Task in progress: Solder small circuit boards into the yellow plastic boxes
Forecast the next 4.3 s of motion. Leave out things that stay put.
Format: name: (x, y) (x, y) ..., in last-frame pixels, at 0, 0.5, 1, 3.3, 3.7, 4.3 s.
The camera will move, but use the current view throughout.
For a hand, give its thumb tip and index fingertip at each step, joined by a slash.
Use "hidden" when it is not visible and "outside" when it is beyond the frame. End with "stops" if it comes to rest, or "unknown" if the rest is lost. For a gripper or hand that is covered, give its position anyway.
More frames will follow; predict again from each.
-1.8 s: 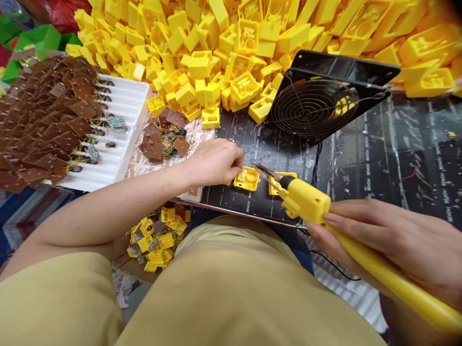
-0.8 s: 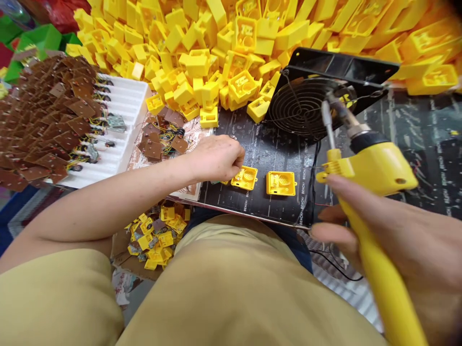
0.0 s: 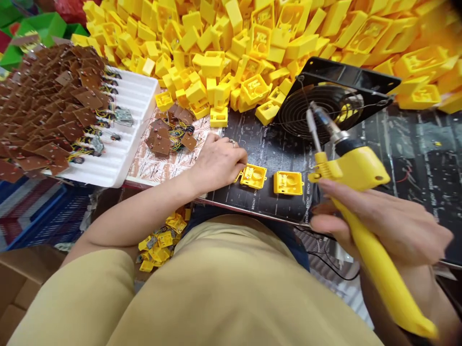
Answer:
yellow soldering gun: (340, 175) (320, 204) (301, 202) hidden (310, 173) (317, 172)
yellow plastic box: (288, 183) (288, 183) (288, 183) hidden (269, 186) (275, 179)
left hand: (242, 163)/(240, 165) (241, 166)/(242, 167) (240, 167)/(242, 169) (155, 225)/(154, 219) (192, 206)/(195, 212) (234, 144)/(253, 134)

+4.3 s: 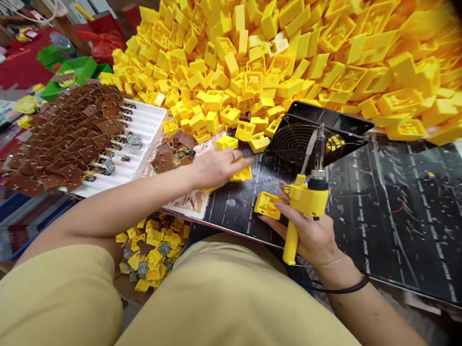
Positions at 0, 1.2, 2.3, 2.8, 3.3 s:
yellow soldering gun: (307, 200) (252, 144) (277, 160) (271, 157) (240, 156)
yellow plastic box: (268, 205) (259, 220) stops
yellow plastic box: (241, 174) (231, 213) stops
yellow plastic box: hidden (215, 186) (237, 189) stops
yellow plastic box: hidden (237, 169) (261, 189) (258, 190) hidden
yellow plastic box: hidden (223, 153) (223, 153) (219, 150) (209, 197)
left hand: (232, 168)/(250, 159) (214, 198)/(212, 176) (239, 182)/(227, 174) (211, 146)/(222, 132) (204, 193)/(211, 182)
right hand: (269, 213)/(272, 201) (233, 184)/(240, 165) (261, 199)/(261, 180) (250, 195)/(250, 178) (235, 192)/(229, 177)

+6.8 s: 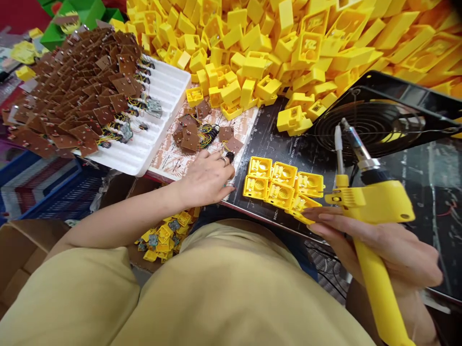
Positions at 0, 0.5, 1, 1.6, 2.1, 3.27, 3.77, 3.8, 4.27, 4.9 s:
yellow soldering gun: hidden hidden (372, 211) (321, 210) (304, 215) (328, 215) (325, 218) (324, 218) (321, 221) (307, 219)
left hand: (232, 187)/(226, 180) (229, 180)/(224, 185) (222, 176)/(225, 179) (241, 176)/(241, 180) (241, 176)/(244, 179) (242, 174)/(244, 179) (244, 182)/(248, 185) (244, 183)/(247, 186) (237, 188)/(239, 191) (239, 188)/(241, 191)

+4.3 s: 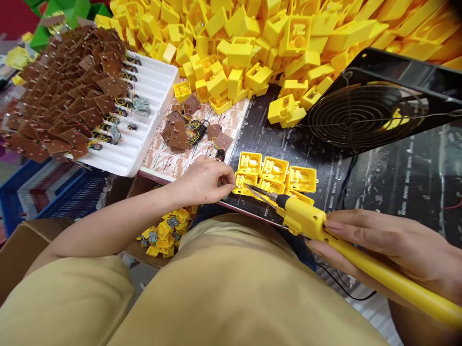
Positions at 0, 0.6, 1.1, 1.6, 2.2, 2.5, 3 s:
yellow soldering gun: (305, 219) (290, 217) (320, 195) (360, 165) (306, 85) (325, 82) (328, 97)
yellow plastic box: (245, 184) (246, 183) (245, 185) (233, 174) stops
brown circuit board with wires: (223, 141) (223, 141) (223, 141) (211, 84) (247, 145) (259, 138) (266, 146)
left hand: (227, 185)/(229, 188) (228, 185)/(231, 188) (229, 175)/(233, 174) (216, 93)/(222, 90) (236, 146)/(259, 126) (225, 154)/(234, 138) (243, 156)/(252, 130)
right hand: (312, 238)/(326, 231) (311, 243)/(314, 244) unknown

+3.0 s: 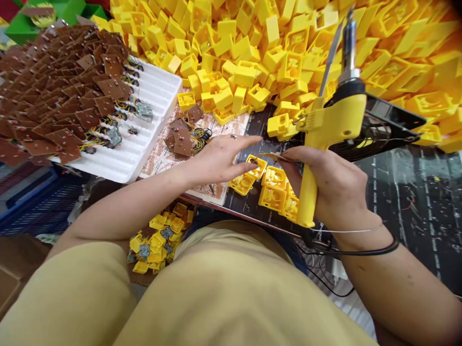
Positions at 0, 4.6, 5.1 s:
yellow plastic box: (242, 183) (242, 203) (242, 203)
yellow plastic box: (256, 166) (260, 184) (258, 187)
left hand: (251, 165)/(258, 142) (243, 181)/(242, 185) (244, 180)/(241, 184)

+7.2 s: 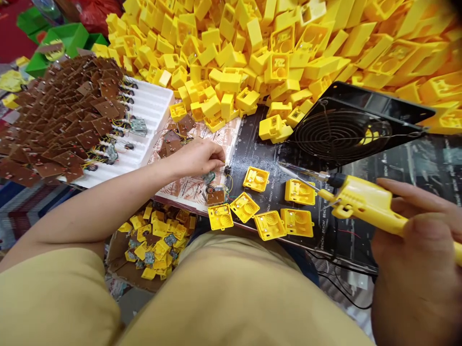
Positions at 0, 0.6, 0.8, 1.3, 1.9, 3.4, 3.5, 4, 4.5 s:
yellow soldering gun: (363, 201) (347, 203) (356, 206) (311, 211) (294, 212) hidden (293, 218) (315, 210) (316, 209)
small circuit board with wires: (210, 178) (206, 182) (224, 182) hidden hidden hidden hidden hidden (231, 175)
left hand: (217, 163)/(220, 164) (217, 174)/(217, 180) (237, 170)/(237, 173) (244, 176)/(244, 179) (244, 176)/(243, 178) (245, 175)/(244, 177) (246, 175)/(245, 177) (246, 175)/(244, 178) (249, 157)/(248, 158)
right hand: (402, 216)/(393, 182) (378, 209)/(375, 184) (415, 227)/(383, 187) (319, 228)/(334, 211) (311, 237)/(304, 224) unknown

